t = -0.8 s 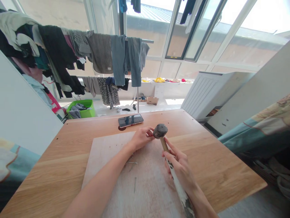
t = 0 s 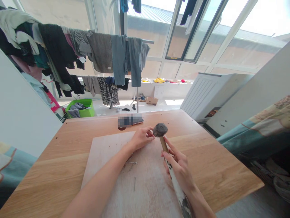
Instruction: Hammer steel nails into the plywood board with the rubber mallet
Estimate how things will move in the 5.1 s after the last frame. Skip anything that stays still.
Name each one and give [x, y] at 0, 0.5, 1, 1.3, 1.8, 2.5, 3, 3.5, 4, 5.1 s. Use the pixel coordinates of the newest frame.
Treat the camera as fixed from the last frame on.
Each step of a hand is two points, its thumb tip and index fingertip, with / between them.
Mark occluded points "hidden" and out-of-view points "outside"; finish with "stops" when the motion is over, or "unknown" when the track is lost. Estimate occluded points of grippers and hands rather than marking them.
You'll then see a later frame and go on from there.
steel nail: hidden hidden hidden hidden hidden [134, 152] [141, 144] [147, 137] stops
left hand: [154, 138]/[157, 133] [154, 138]/[156, 133] [154, 138]/[157, 133] [154, 138]/[156, 133] [156, 139]/[155, 132] [129, 154]/[130, 154] [139, 149]/[139, 148] [148, 137]/[150, 137] [147, 138]/[149, 138] [146, 139]/[150, 133]

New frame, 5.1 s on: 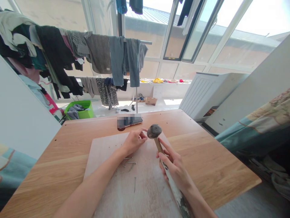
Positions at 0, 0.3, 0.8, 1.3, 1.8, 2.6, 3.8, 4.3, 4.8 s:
black rubber mallet with worn white handle: [164, 162] [164, 162] [163, 163] [163, 162] [174, 167] [169, 156] [173, 172] stops
steel nail: [128, 161] [128, 161] [128, 161] [128, 161] [128, 161] [128, 161] [128, 161] [131, 161] [139, 137]
left hand: [146, 139]/[149, 133] [146, 139]/[149, 133] [146, 139]/[149, 133] [145, 139]/[149, 133] [147, 139]/[149, 135] [146, 139]/[148, 141] [141, 144]/[141, 141] [133, 163]/[130, 159] [140, 139]/[141, 136]
right hand: [159, 152]/[158, 138] [159, 152]/[157, 138] [157, 153]/[155, 140] [156, 151]/[155, 142] [163, 159]/[163, 157] [155, 143]/[155, 145] [163, 164]/[160, 163] stops

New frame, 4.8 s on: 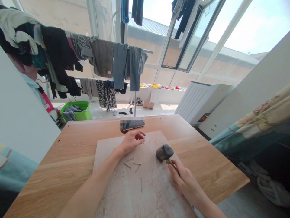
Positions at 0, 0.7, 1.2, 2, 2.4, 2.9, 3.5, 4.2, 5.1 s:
black rubber mallet with worn white handle: [177, 171] [177, 164] [163, 157] [170, 173] [171, 172] [171, 173] [171, 173] [171, 173] [164, 163]
steel nail: [130, 160] [130, 160] [132, 159] [134, 157] [138, 149] [139, 149] [138, 137] [138, 141] [138, 141]
left hand: [145, 141]/[145, 138] [143, 143]/[145, 138] [143, 143]/[147, 138] [132, 159]/[133, 157] [138, 150]/[138, 146] [134, 152]/[134, 152] [137, 139]/[139, 136] [137, 142]/[138, 142] [138, 144]/[139, 141]
right hand: [168, 164]/[164, 164] [166, 154]/[162, 156] [154, 146]/[152, 149] [162, 167]/[159, 165] [163, 168]/[160, 164] [162, 166]/[158, 166] [162, 166]/[159, 164] [163, 166]/[160, 163] unknown

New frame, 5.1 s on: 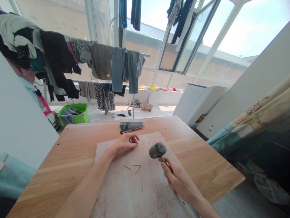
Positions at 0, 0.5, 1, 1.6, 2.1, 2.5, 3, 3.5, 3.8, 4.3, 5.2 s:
black rubber mallet with worn white handle: [163, 163] [160, 158] [155, 159] [165, 171] [167, 172] [166, 171] [167, 172] [167, 171] [167, 171] [167, 171] [154, 160]
steel nail: [137, 165] [137, 165] [137, 165] [137, 165] [137, 165] [139, 165] [133, 150] [130, 143] [131, 144] stops
left hand: [137, 146]/[138, 142] [138, 146]/[139, 141] [137, 146]/[138, 142] [139, 148]/[139, 140] [141, 146]/[140, 146] [134, 169]/[134, 167] [130, 155]/[132, 153] [131, 143]/[131, 142] [132, 145]/[132, 145] [130, 147]/[132, 147] [131, 146]/[133, 142]

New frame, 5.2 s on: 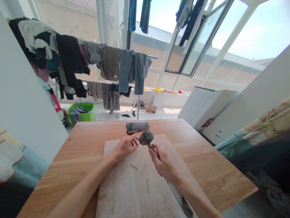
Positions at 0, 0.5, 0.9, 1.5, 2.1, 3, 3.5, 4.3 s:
black rubber mallet with worn white handle: [160, 161] [158, 164] [171, 174] [171, 173] [171, 173] [171, 173] [161, 166] [149, 162]
steel nail: [144, 169] [144, 169] [144, 169] [144, 153] [134, 144] [132, 145] stops
left hand: [137, 146]/[139, 142] [136, 147]/[140, 141] [141, 158]/[141, 158] [141, 155]/[145, 156] [134, 145]/[134, 145] [131, 147]/[131, 147] [131, 148]/[133, 143] [130, 148]/[133, 143]
right hand: [149, 149]/[147, 152] [147, 152]/[145, 155] [162, 166]/[159, 169] [163, 166]/[159, 169] [163, 166]/[159, 166] [164, 166]/[159, 164] [152, 155]/[148, 158] [139, 150]/[137, 154]

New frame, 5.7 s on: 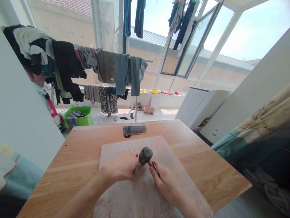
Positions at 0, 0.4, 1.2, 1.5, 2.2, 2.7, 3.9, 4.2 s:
black rubber mallet with worn white handle: [157, 173] [157, 173] [156, 172] [148, 166] [152, 168] [161, 175] [163, 176] [158, 174]
steel nail: [134, 171] [125, 144] [124, 148] [124, 149] stops
steel nail: [145, 188] [145, 188] [145, 188] [145, 188] [145, 188] [148, 189] [118, 152] [118, 152]
left hand: [130, 174]/[132, 175] [124, 147]/[126, 146] [124, 152]/[125, 149] [124, 151]/[126, 148] [125, 152]/[124, 148] [148, 193]/[150, 188] [118, 152]/[118, 152] [117, 153]/[118, 150]
right hand: [151, 167]/[147, 170] [150, 167]/[147, 169] [149, 166]/[146, 169] [138, 156]/[136, 160] [141, 159]/[139, 164] [153, 168]/[149, 169] [153, 168]/[149, 170] [148, 163]/[144, 165]

